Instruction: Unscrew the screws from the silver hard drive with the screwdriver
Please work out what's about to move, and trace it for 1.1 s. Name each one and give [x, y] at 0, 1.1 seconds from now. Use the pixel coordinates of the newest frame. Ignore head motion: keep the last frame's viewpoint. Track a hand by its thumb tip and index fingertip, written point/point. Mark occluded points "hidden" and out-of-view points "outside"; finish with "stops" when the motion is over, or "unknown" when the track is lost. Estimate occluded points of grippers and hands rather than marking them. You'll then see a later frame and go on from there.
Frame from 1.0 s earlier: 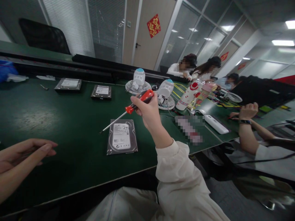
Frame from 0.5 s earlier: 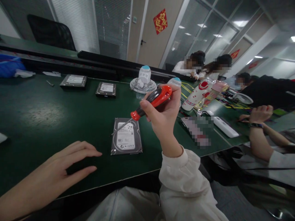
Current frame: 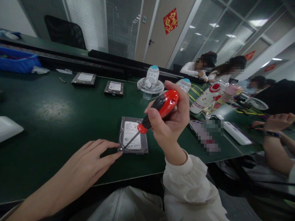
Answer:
red and black screwdriver: [152, 117] [143, 118]
right hand: [150, 108]/[164, 83] [137, 109]/[151, 83]

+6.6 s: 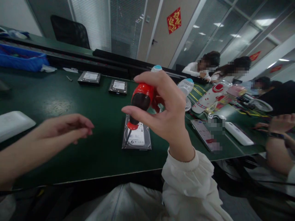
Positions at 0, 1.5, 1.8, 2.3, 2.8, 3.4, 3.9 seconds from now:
red and black screwdriver: [138, 110] [150, 109] [146, 106] [142, 105] [145, 102] [147, 107] [148, 107]
left hand: [98, 131]/[96, 132] [129, 146]/[124, 144] [127, 146]/[124, 146] [119, 145]/[128, 146] [124, 150]/[129, 146] [125, 150]/[130, 147] [124, 151]/[128, 149]
right hand: [129, 107]/[134, 82] [153, 96]/[148, 77] [139, 99]/[143, 76] [141, 92]/[137, 92] [133, 101]/[138, 94] [138, 94]/[139, 94] [143, 90]/[148, 88]

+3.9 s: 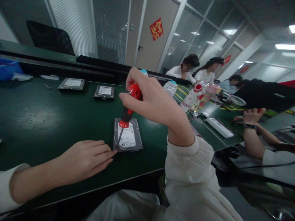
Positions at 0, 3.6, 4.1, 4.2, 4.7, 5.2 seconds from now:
red and black screwdriver: [129, 110] [121, 111] [128, 112] [129, 112] [125, 112] [128, 111]
left hand: [111, 158]/[116, 155] outside/[114, 219] [115, 160]/[107, 163] [115, 159]/[108, 162] [111, 153]/[111, 154] [112, 153]/[114, 151]
right hand: [121, 94]/[126, 92] [121, 103]/[116, 79] [125, 101]/[121, 82] [123, 100]/[122, 82] [115, 107]/[119, 85] [125, 100]/[121, 83]

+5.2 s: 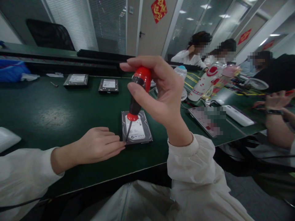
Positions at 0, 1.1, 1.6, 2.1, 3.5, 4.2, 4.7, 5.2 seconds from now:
red and black screwdriver: [137, 100] [131, 101] [135, 101] [131, 101] [130, 101] [130, 100] [133, 102] [135, 102]
right hand: [133, 87]/[127, 65] [125, 90]/[124, 66] [128, 88]/[132, 70] [132, 86]/[119, 59] [136, 89]/[117, 58] [138, 87]/[119, 54] [133, 89]/[121, 61] [127, 90]/[125, 65]

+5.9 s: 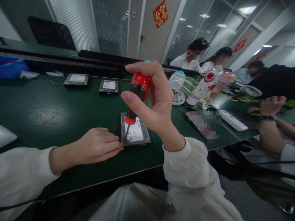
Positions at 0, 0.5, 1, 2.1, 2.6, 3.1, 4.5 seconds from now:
right hand: [130, 95]/[125, 70] [140, 89]/[121, 67] [136, 93]/[124, 64] [137, 94]/[124, 66] [134, 95]/[125, 67] [132, 94]/[126, 68] [135, 95]/[124, 64]

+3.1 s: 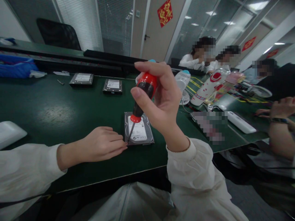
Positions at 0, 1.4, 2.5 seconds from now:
right hand: [139, 94]/[134, 67] [142, 95]/[131, 63] [146, 93]/[132, 60]

